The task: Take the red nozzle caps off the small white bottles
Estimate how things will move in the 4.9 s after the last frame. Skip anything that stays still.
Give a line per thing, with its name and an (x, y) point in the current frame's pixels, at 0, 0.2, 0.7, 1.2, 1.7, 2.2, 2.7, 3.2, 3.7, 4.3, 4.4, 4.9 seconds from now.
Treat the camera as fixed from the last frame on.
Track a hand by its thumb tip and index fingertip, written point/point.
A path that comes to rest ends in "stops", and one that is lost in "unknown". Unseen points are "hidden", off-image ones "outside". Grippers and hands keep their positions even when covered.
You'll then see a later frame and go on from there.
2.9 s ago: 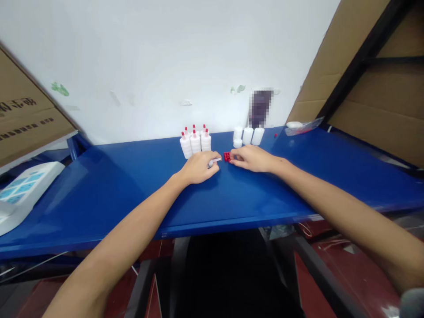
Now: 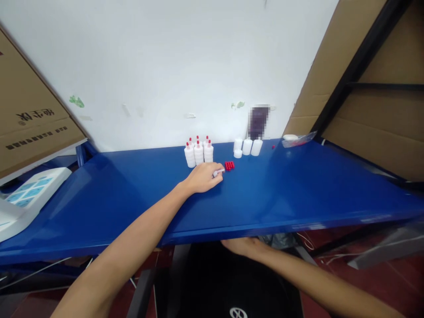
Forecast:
small white bottle: (217, 173) (216, 171) (217, 167) (234, 146) (238, 151) stops
red nozzle cap: hidden hidden hidden (211, 161) (218, 162) (219, 163) (220, 162) (229, 166) (237, 169) stops
left hand: (220, 175)/(224, 175) (221, 171)/(224, 172) (218, 172)/(223, 161) (212, 163)/(215, 157) (220, 165)/(220, 168) (220, 166)/(221, 169) (219, 171)/(219, 171) (218, 167)/(223, 166) (220, 173)/(225, 171) (220, 174)/(224, 174) stops
right hand: (220, 242)/(210, 237) (223, 305)/(210, 282) (230, 166)/(226, 162) (235, 146)/(243, 154) (240, 144)/(244, 151) (241, 146)/(244, 152) (220, 164)/(223, 167) (226, 153)/(234, 163) (235, 171)/(244, 172) (241, 172)/(239, 169) (239, 172)/(239, 169) (237, 171)/(238, 169)

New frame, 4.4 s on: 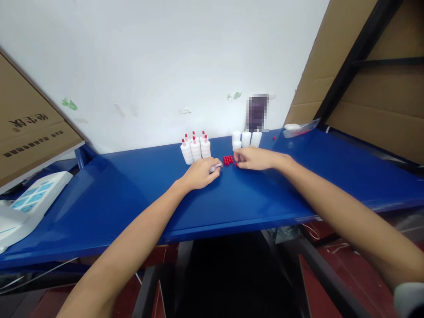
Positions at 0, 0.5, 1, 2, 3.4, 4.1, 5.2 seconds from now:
small white bottle: (214, 169) (213, 167) (213, 167) (212, 167) (246, 141) stops
left hand: (218, 170)/(222, 170) (217, 169)/(221, 170) (218, 169)/(221, 170) (218, 168)/(221, 169) (221, 167)/(224, 157) (221, 168)/(225, 160) (215, 170)/(225, 151)
right hand: (239, 166)/(238, 163) (236, 165)/(237, 163) (235, 164)/(234, 164) (232, 165)/(231, 164) (245, 139)/(239, 136) (245, 136)/(239, 134) (218, 169)/(218, 168)

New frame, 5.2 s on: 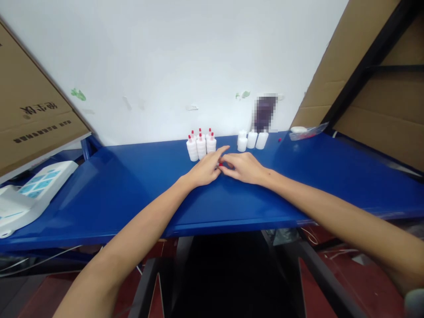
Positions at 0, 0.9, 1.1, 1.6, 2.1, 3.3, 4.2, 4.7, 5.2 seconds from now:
red nozzle cap: (221, 163) (225, 158) (230, 158) (240, 157) (241, 162) (240, 162) (238, 158) stops
left hand: (220, 168)/(230, 149) (224, 162)/(222, 165) (223, 160)/(224, 163) (220, 163)/(224, 163) (221, 164)/(224, 166) stops
right hand: (223, 167)/(222, 166) (225, 160)/(229, 164) (226, 158)/(232, 164) (240, 158)/(247, 162) (241, 165)/(249, 168) (241, 165)/(245, 164) (232, 166)/(248, 164) stops

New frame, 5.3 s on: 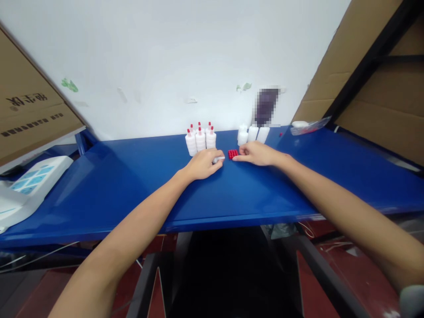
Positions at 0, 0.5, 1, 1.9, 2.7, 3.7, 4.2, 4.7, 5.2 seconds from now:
small white bottle: (217, 160) (218, 156) (213, 150) (251, 134) (265, 133) stops
small white bottle: (211, 140) (211, 140) (211, 140) (211, 140) (211, 142) (211, 143) (213, 143) (220, 150) (218, 155)
red nozzle cap: (212, 128) (212, 128) (212, 128) (212, 128) (211, 128) (212, 128) (212, 128) (219, 135) (220, 140)
left hand: (221, 161)/(224, 163) (224, 159)/(228, 150) (219, 153)/(222, 136) (216, 147)/(217, 142) (209, 150)/(212, 138) (207, 147)/(214, 141) (210, 149)/(217, 140) (214, 150)/(219, 148) (221, 150)/(220, 145)
right hand: (232, 160)/(246, 158) (227, 157)/(226, 154) (225, 160)/(213, 152) (249, 135)/(244, 123) (242, 141)/(231, 134) (236, 147)/(226, 141) (235, 149)/(225, 142) stops

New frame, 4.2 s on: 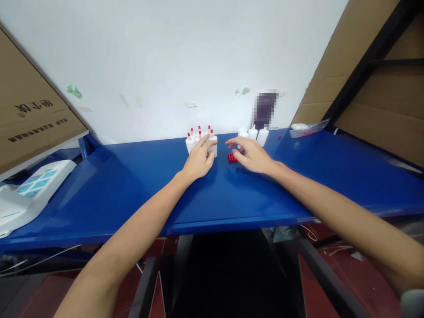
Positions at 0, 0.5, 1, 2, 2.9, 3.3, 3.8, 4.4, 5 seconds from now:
small white bottle: (213, 147) (220, 153) (218, 158) (226, 167) (223, 162) (221, 162) stops
red nozzle cap: (212, 132) (219, 139) (220, 143) (225, 151) (227, 153) (227, 154) (245, 147) (240, 152) (239, 154)
left hand: (210, 152)/(217, 144) (214, 153)/(219, 151) (221, 153)/(220, 148) (231, 161)/(227, 164) (234, 163)/(232, 160) (229, 163)/(227, 163) (226, 159)/(227, 149) (230, 160)/(228, 154) (231, 164)/(228, 158)
right hand: (235, 152)/(225, 145) (233, 154)/(223, 145) (235, 151)/(224, 148) (229, 151)/(232, 155) (228, 153)/(231, 157) (225, 155)/(235, 162) (243, 150)/(247, 153) (243, 155)/(240, 155) (241, 157)/(239, 156)

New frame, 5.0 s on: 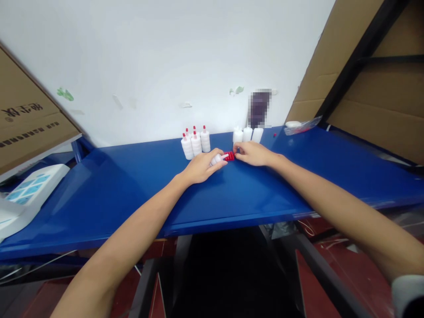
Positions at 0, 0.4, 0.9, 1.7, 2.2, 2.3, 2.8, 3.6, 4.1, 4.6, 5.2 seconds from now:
left hand: (227, 163)/(224, 157) (226, 163)/(224, 157) (225, 162)/(223, 157) (226, 162)/(223, 157) (226, 162)/(224, 157) (226, 162)/(224, 157) (226, 163)/(224, 157) (226, 163)/(224, 158) (225, 161)/(221, 161) (224, 161)/(221, 162) (221, 156)/(220, 160)
right hand: (237, 156)/(235, 155) (236, 155)/(234, 154) (235, 154)/(233, 153) (236, 153)/(233, 153) (235, 153)/(233, 153) (236, 154)/(234, 153) (236, 154)/(233, 153) (223, 155)/(225, 161) (246, 140)/(251, 147) (248, 144)/(248, 146) (224, 155)/(226, 158)

